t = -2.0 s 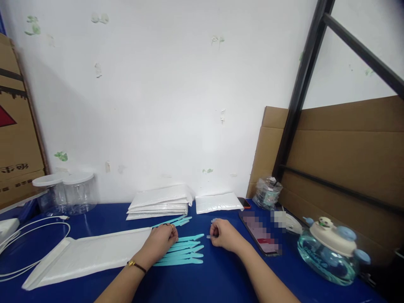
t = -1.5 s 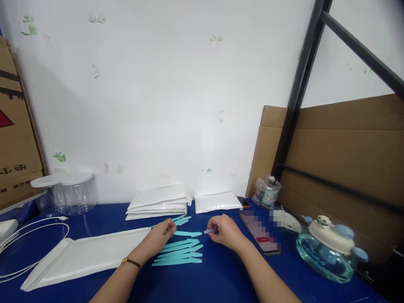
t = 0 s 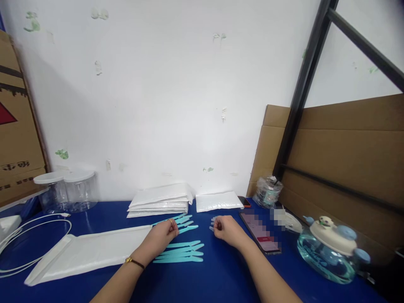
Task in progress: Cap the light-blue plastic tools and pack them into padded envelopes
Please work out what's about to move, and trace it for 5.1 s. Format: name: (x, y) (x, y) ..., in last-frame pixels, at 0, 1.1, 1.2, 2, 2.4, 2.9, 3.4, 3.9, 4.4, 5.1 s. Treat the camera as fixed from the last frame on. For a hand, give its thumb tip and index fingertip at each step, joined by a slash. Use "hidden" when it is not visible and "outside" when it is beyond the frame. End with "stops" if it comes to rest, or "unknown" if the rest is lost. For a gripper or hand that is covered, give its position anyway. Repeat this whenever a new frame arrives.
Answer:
light-blue plastic tool: (180, 245) (180, 245) (181, 244) (181, 235) (183, 236) (182, 232) (182, 231) (184, 234) (180, 225) hidden
light-blue plastic tool: (181, 250) (181, 250) (181, 250) (181, 250) (181, 250) (181, 250) (181, 250) (181, 250) (183, 248) (183, 229)
small clear plastic cap: hidden (221, 226) (220, 227) (204, 233) (203, 234) (201, 233) (202, 231) (200, 233) hidden hidden
left hand: (178, 231)/(176, 235) (176, 235)/(175, 230) (178, 246)/(177, 244) (178, 234)/(177, 236) (180, 233)/(180, 236) (180, 230)/(178, 234) (179, 230)/(178, 232) (181, 231)/(181, 235) (181, 247)/(181, 243) (180, 227)/(179, 233)
right hand: (216, 230)/(216, 232) (226, 224)/(224, 224) (226, 228)/(224, 228) (210, 234)/(207, 234) (207, 235)/(205, 236) (207, 233)/(205, 234) (208, 232)/(206, 232) (202, 233)/(200, 233) (219, 226)/(216, 225) (211, 221)/(209, 224)

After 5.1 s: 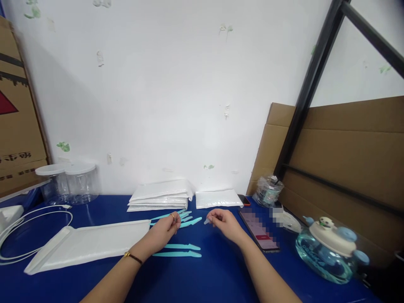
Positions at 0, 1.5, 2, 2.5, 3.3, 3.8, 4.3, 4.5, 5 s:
light-blue plastic tool: (177, 247) (177, 247) (178, 246) (179, 239) (181, 239) (181, 234) stops
light-blue plastic tool: (177, 254) (177, 254) (177, 254) (177, 254) (177, 254) (179, 253) (180, 227) (181, 227) (184, 228)
small clear plastic cap: (206, 221) (199, 224) hidden hidden hidden hidden hidden hidden hidden
small clear plastic cap: hidden hidden (216, 218) (204, 233) (197, 238) hidden hidden hidden hidden
small clear plastic cap: hidden hidden (215, 214) (215, 214) (215, 214) (215, 217) (207, 214) (207, 214) (201, 222)
left hand: (180, 223)/(179, 228) (181, 224)/(180, 228) (177, 247)/(177, 244) (178, 237)/(175, 240) (180, 237)/(180, 240) (179, 258)/(180, 251) (181, 225)/(178, 231) stops
right hand: (211, 218)/(208, 221) (202, 221)/(198, 220) (218, 217)/(216, 218) (209, 236)/(209, 236) (199, 241)/(200, 243) (218, 218)/(214, 219) (209, 214)/(207, 212) (208, 214)/(207, 213) (205, 214)/(203, 221)

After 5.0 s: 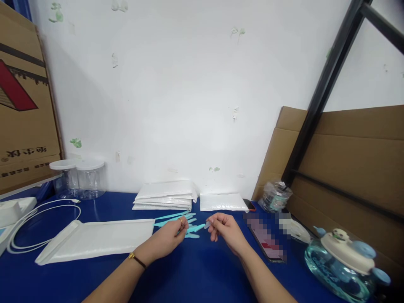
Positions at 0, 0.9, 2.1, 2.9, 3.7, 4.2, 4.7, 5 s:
white padded envelope: (99, 239) (99, 239) (99, 239) (99, 239) (110, 241) (173, 234) (185, 238) (192, 240)
bunch of light-blue plastic tools: hidden (187, 224) (211, 259) hidden (268, 297) outside (264, 274) (251, 275)
left hand: (188, 229)/(185, 234) (181, 234)/(183, 224) (219, 274)/(219, 270) outside (128, 230)/(130, 216) (163, 223)/(169, 223) unknown
right hand: (211, 217)/(208, 223) (209, 222)/(208, 222) (206, 258)/(198, 233) unknown

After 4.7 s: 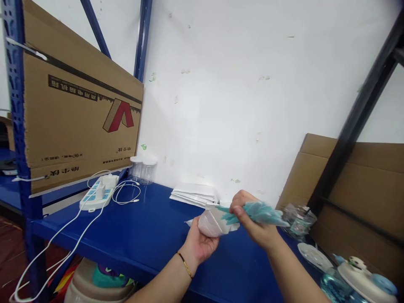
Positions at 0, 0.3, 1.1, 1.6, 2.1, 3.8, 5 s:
white padded envelope: (208, 218) (213, 220) (216, 223) (223, 216) (216, 243) (193, 187) (204, 187)
white padded envelope: (242, 211) (242, 211) (242, 211) (242, 211) (242, 211) (242, 211) (208, 215)
right hand: (235, 206)/(231, 215) (230, 208)/(225, 217) (215, 214)/(213, 205) (242, 190)/(232, 188) (241, 197)/(233, 185) (210, 191)/(206, 190) (220, 245)/(220, 226)

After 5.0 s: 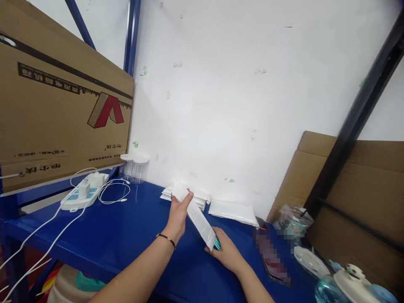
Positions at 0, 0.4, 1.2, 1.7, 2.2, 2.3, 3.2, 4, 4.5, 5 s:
white padded envelope: (196, 217) (170, 192) (137, 209) stops
light-blue plastic tool: hidden hidden (188, 238) (197, 222) (199, 216) (198, 215) (197, 211) (197, 211) hidden hidden
light-blue plastic tool: hidden hidden (208, 244) (208, 244) (208, 244) (214, 242) (198, 213) (198, 214) hidden hidden
light-blue plastic tool: hidden hidden hidden hidden hidden hidden (197, 238) (202, 228) (199, 214) (199, 212)
light-blue plastic tool: hidden hidden hidden hidden hidden hidden (210, 237) (210, 237) (211, 237) (206, 224)
small clear plastic cap: hidden hidden hidden hidden hidden hidden hidden (224, 244) (225, 244) (219, 231)
left hand: (191, 192)/(185, 187) (173, 173)/(165, 167) (176, 234)/(176, 228) (189, 219)/(189, 220) (193, 217)/(193, 212) (195, 216)/(195, 212) (196, 217)/(197, 212) (202, 223)/(197, 229) (197, 218)/(196, 218) (199, 220)/(197, 223)
right hand: (208, 248)/(210, 228) (210, 243)/(207, 233) (207, 233)/(204, 232) (206, 225)/(208, 228) (223, 228)/(214, 222) (218, 234)/(206, 229) (224, 228)/(224, 227) (216, 232)/(217, 232) (225, 241)/(228, 237) (222, 234)/(223, 235)

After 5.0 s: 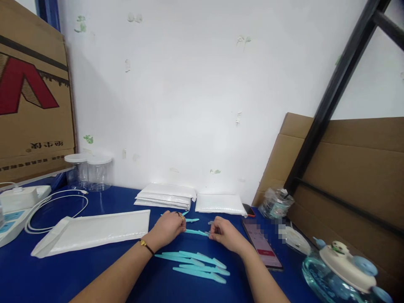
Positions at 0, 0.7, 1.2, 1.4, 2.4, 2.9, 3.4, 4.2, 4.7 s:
light-blue plastic tool: (193, 231) (179, 224) hidden hidden hidden hidden hidden hidden hidden
light-blue plastic tool: (203, 258) (201, 252) (191, 231) (190, 226) (187, 224) hidden hidden hidden hidden
light-blue plastic tool: (179, 258) (179, 258) (179, 258) (179, 258) (179, 259) (186, 223) (186, 225) hidden hidden
light-blue plastic tool: (205, 268) (205, 268) (205, 268) (205, 268) (205, 268) (205, 268) (196, 261) (184, 230) (184, 230)
light-blue plastic tool: (199, 274) (199, 274) (199, 274) (199, 274) (199, 274) (199, 274) (199, 274) (201, 273) (191, 240)
small clear plastic cap: (221, 265) (218, 260) (208, 235) (212, 230) hidden hidden hidden hidden hidden
small clear plastic cap: hidden hidden (199, 262) (199, 262) (199, 262) (209, 227) hidden hidden hidden
small clear plastic cap: hidden hidden (224, 273) (224, 273) (224, 273) (224, 273) (214, 259) (209, 243) (209, 243)
small clear plastic cap: hidden hidden (220, 279) (220, 279) (220, 279) (220, 279) (220, 279) (220, 279) (221, 244)
left hand: (184, 226)/(182, 231) (186, 247)/(184, 246) (181, 227)/(179, 229) (177, 224)/(175, 226) (178, 256)/(178, 244) (178, 227)/(177, 227) (190, 250)/(187, 246) (193, 275)/(192, 260) (184, 237)/(180, 239)
right hand: (213, 236)/(214, 237) (220, 266)/(220, 263) (209, 237)/(210, 240) (213, 228)/(214, 236) (214, 230)/(215, 233) (210, 230)/(211, 234) (218, 264)/(215, 261) (216, 265)/(217, 257) (223, 252)/(224, 250)

